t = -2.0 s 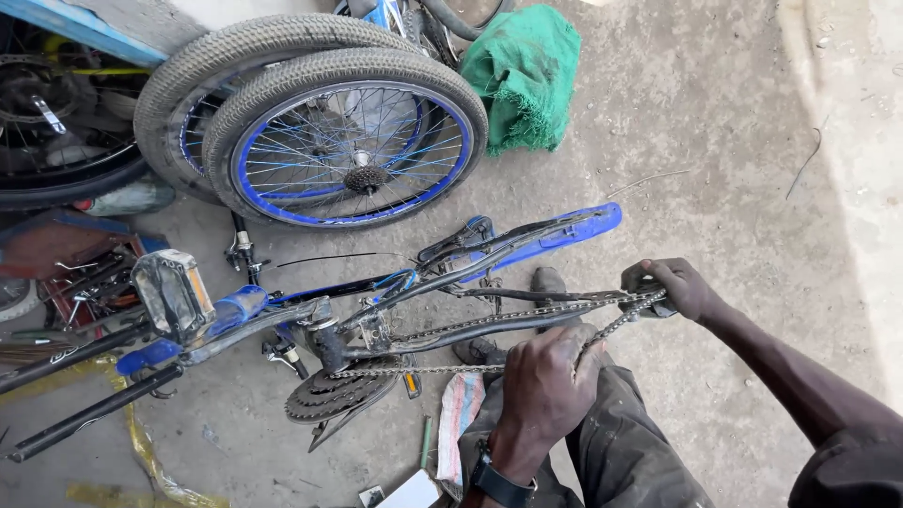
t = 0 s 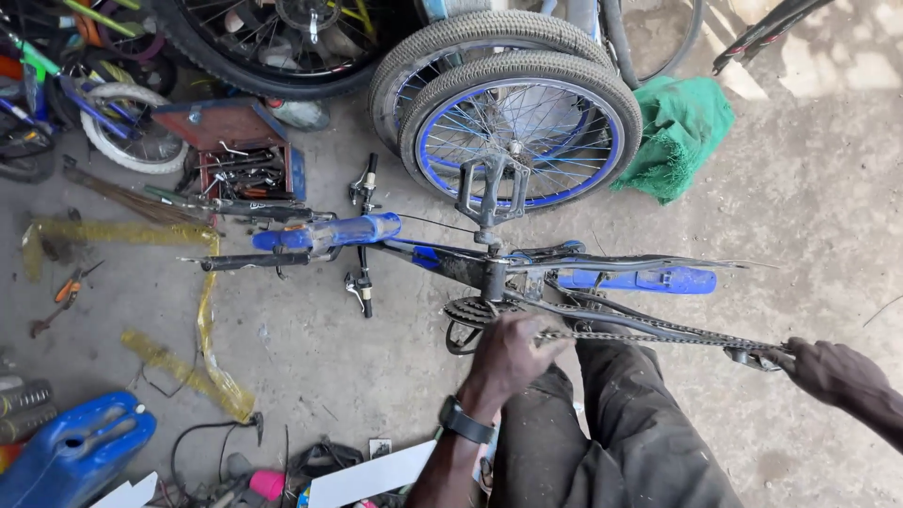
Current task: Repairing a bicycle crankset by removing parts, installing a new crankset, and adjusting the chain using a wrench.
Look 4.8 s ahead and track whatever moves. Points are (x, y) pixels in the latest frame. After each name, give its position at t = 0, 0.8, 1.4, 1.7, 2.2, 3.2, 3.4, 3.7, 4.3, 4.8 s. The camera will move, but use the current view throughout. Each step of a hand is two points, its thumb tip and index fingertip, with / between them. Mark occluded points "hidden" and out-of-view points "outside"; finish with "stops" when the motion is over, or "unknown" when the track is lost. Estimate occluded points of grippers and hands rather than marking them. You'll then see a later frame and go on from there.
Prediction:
bicycle chain: (635, 336) (642, 342) (634, 360) (628, 365) (635, 364) (649, 392) (655, 373) (640, 333) (639, 325) (628, 328)
crankset with pedals: (480, 310) (493, 313) (492, 318) (494, 321) (493, 323) (497, 325) (497, 325) (490, 319) (486, 318) (481, 320)
left hand: (569, 343)/(557, 333) (448, 291)/(436, 286) (432, 309)/(442, 312) (441, 300)/(434, 324) (436, 309)/(447, 301) (496, 348)/(504, 348) (530, 364)/(530, 355) (522, 352)/(539, 352) (416, 354)/(418, 354) (423, 340)/(403, 319)
right hand: (831, 365)/(834, 346) (534, 350)/(545, 360) (493, 355)/(506, 360) (491, 357)/(499, 358) (494, 375)/(490, 367) (520, 423)/(508, 379) (539, 431)/(538, 386) (605, 393)/(594, 367) (547, 327)/(542, 318) (506, 344)/(502, 325)

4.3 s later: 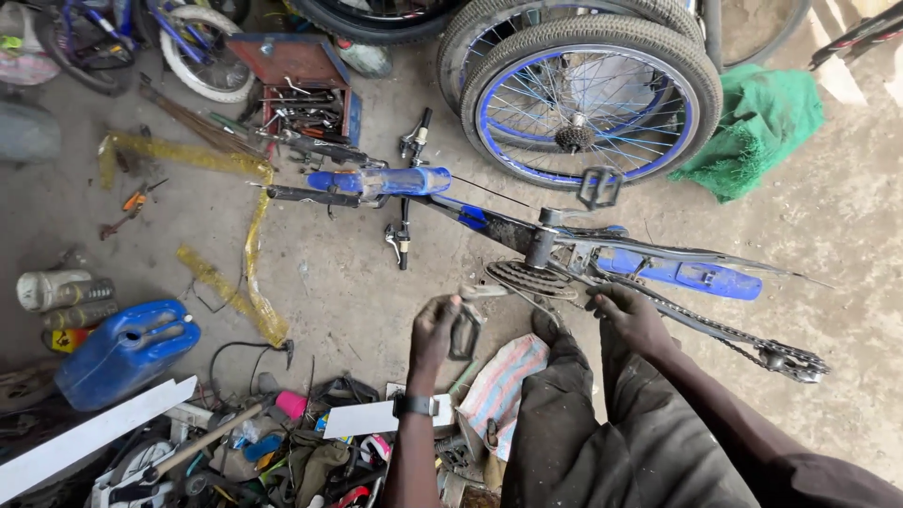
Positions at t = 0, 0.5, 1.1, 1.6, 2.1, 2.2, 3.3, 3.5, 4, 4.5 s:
bicycle chain: (677, 313) (667, 313) (655, 326) (601, 334) (595, 318) (595, 318) (595, 318) (595, 318) (595, 318) hidden
crankset with pedals: (531, 279) (525, 281) (520, 293) (519, 306) (510, 313) (509, 313) (507, 322) (505, 324) (442, 328) hidden
left hand: (460, 300)/(462, 301) (467, 291)/(451, 267) (458, 317)/(445, 284) (487, 330)/(477, 305) (594, 377)/(588, 352) (597, 381)/(592, 355) (593, 392)/(557, 346) (599, 388)/(562, 343) (391, 370)/(383, 358) (153, 287)/(160, 277)
right hand: (588, 298)/(584, 289) (546, 306)/(546, 288) (534, 327)/(541, 315) (554, 322)/(564, 318) (556, 314)/(553, 297) (540, 319)/(537, 294) (540, 320)/(527, 296) (534, 322)/(526, 301) (411, 367)/(402, 361) (175, 251)/(171, 250)

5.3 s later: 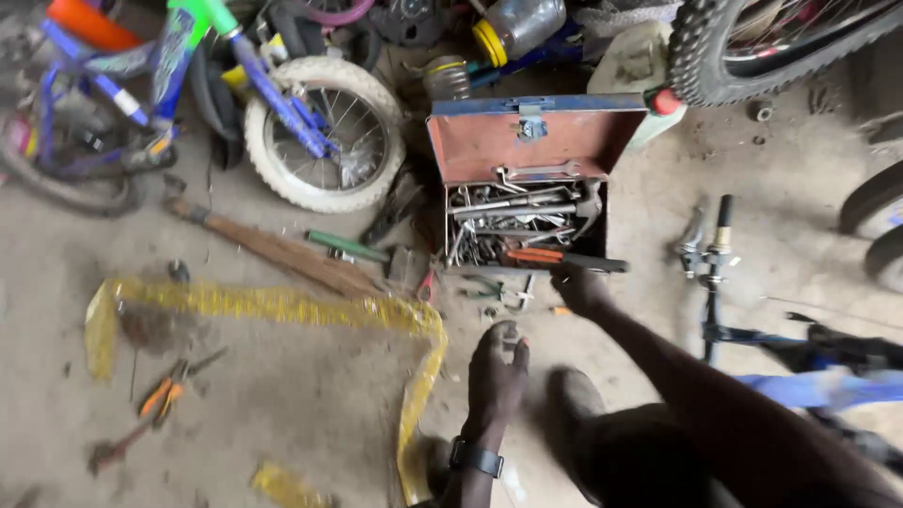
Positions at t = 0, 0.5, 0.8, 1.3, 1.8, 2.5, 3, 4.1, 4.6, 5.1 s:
ratchet socket wrench: hidden hidden hidden hidden hidden (525, 221) (496, 209) (511, 279) outside hidden
left hand: (525, 337)/(511, 321) (501, 275)/(495, 261) (485, 263)/(478, 246) (457, 288)/(452, 268) (479, 257)/(473, 241) (528, 235)/(526, 220) (472, 210)/(455, 201) (453, 214)/(475, 197) unknown
right hand: (553, 273)/(555, 270) (613, 302)/(623, 288) (548, 256)/(551, 246) (529, 232)/(535, 223) (522, 225)/(534, 220) (545, 215)/(545, 209) (550, 219)/(524, 227) (485, 269)/(478, 247) unknown

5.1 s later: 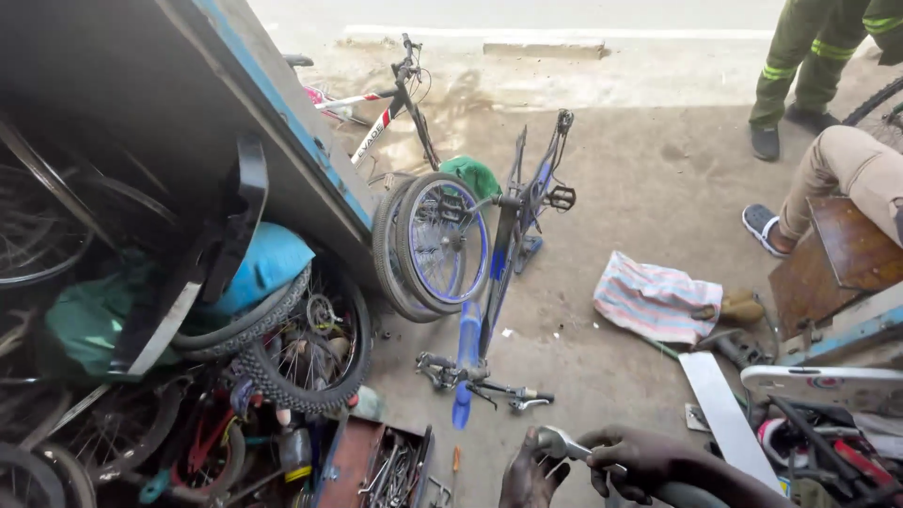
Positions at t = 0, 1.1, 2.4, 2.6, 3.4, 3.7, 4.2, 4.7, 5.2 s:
ratchet socket wrench: (614, 466) (595, 215) (551, 200) (553, 201) (553, 206) (550, 212) (549, 222) (550, 219) (575, 234)
blue and black bicycle frame: (505, 254) (538, 178) (526, 197) stops
left hand: (533, 424)/(557, 429) (539, 186)/(534, 184) (526, 179)/(500, 185) stops
right hand: (596, 460)/(572, 458) (591, 219)/(589, 222) (539, 202)/(552, 204) (543, 199)/(551, 200) (554, 205)/(561, 202) (552, 209)/(560, 204) (551, 216)/(559, 212) (549, 214)/(557, 210) (576, 229)/(579, 228)

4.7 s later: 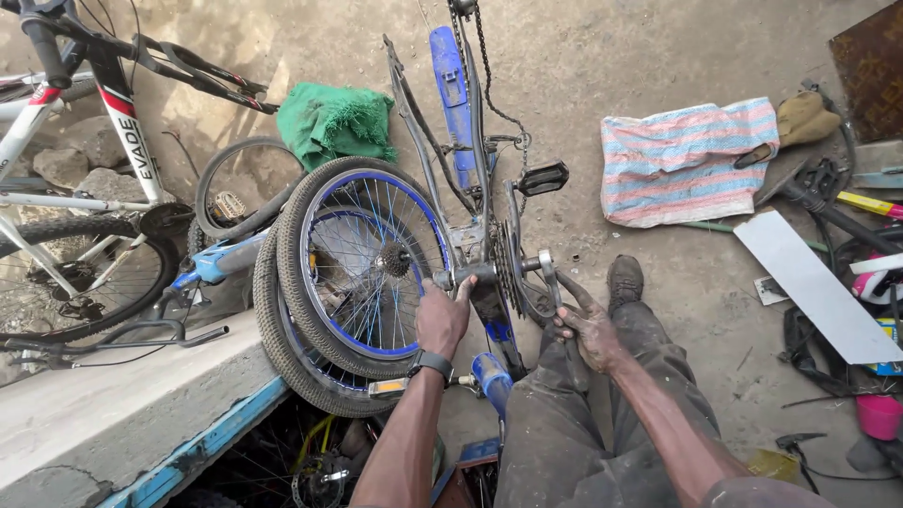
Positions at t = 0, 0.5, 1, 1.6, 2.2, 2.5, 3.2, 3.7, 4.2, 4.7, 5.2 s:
ratchet socket wrench: (562, 313) (602, 285) (603, 282) (594, 304) (571, 322) (566, 325) (562, 329) (551, 300) (572, 323) (560, 305) (594, 237)
left hand: (470, 274)/(429, 287) (476, 275)/(431, 285) (476, 278)/(433, 287) (476, 279)/(433, 288) (478, 278)/(432, 287) (472, 277)/(434, 286) (440, 298)/(456, 337) (437, 302)/(453, 335) (447, 294)/(460, 313) (442, 302)/(459, 332) (443, 290)/(460, 322)
right hand: (555, 306)/(558, 273) (600, 278)/(601, 264) (612, 236)/(583, 270) (577, 260)/(571, 287) (553, 296)/(554, 302) (551, 317)/(553, 297) (543, 333)/(553, 296) (553, 323)/(556, 290) (561, 289)/(555, 280) (545, 319)/(550, 290) (569, 230)/(571, 224)

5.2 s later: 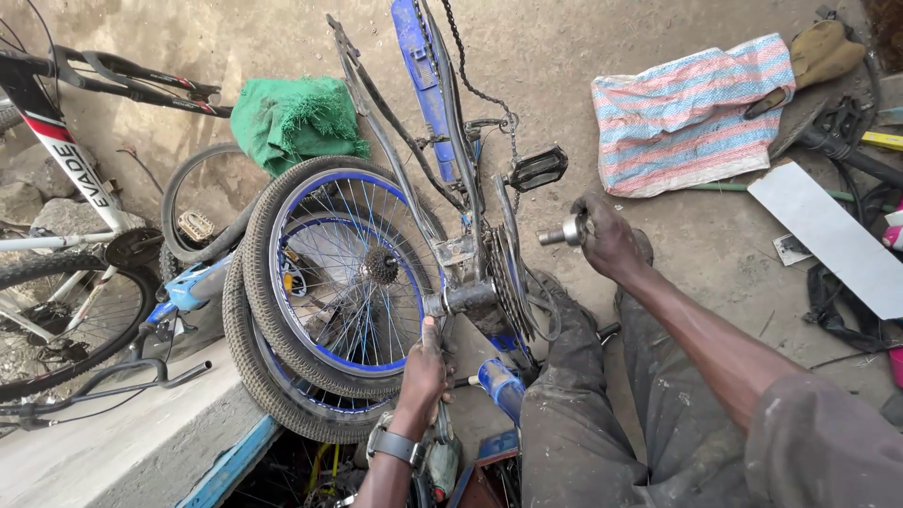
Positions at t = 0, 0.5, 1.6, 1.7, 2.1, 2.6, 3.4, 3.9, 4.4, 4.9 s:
ratchet socket wrench: (600, 237) (585, 340) (567, 293) (563, 293) (565, 289) (596, 278) (546, 244) (600, 246) (589, 343) (561, 295)
left hand: (427, 321)/(452, 353) (437, 327)/(426, 317) (419, 369)/(390, 312) (439, 394)/(400, 349) (424, 359)/(410, 327) (459, 412)/(439, 353) (462, 386)/(428, 346) (467, 364)/(425, 334) (464, 345)/(427, 325) (456, 371)/(415, 342)
right hand: (569, 231)/(570, 224) (576, 286)/(566, 284) (570, 297)/(546, 279) (562, 298)/(543, 279) (560, 287)/(550, 273) (575, 240)/(568, 243) (510, 220)/(526, 205) (569, 233)/(567, 222) (573, 281)/(565, 281) (567, 294)/(556, 258)

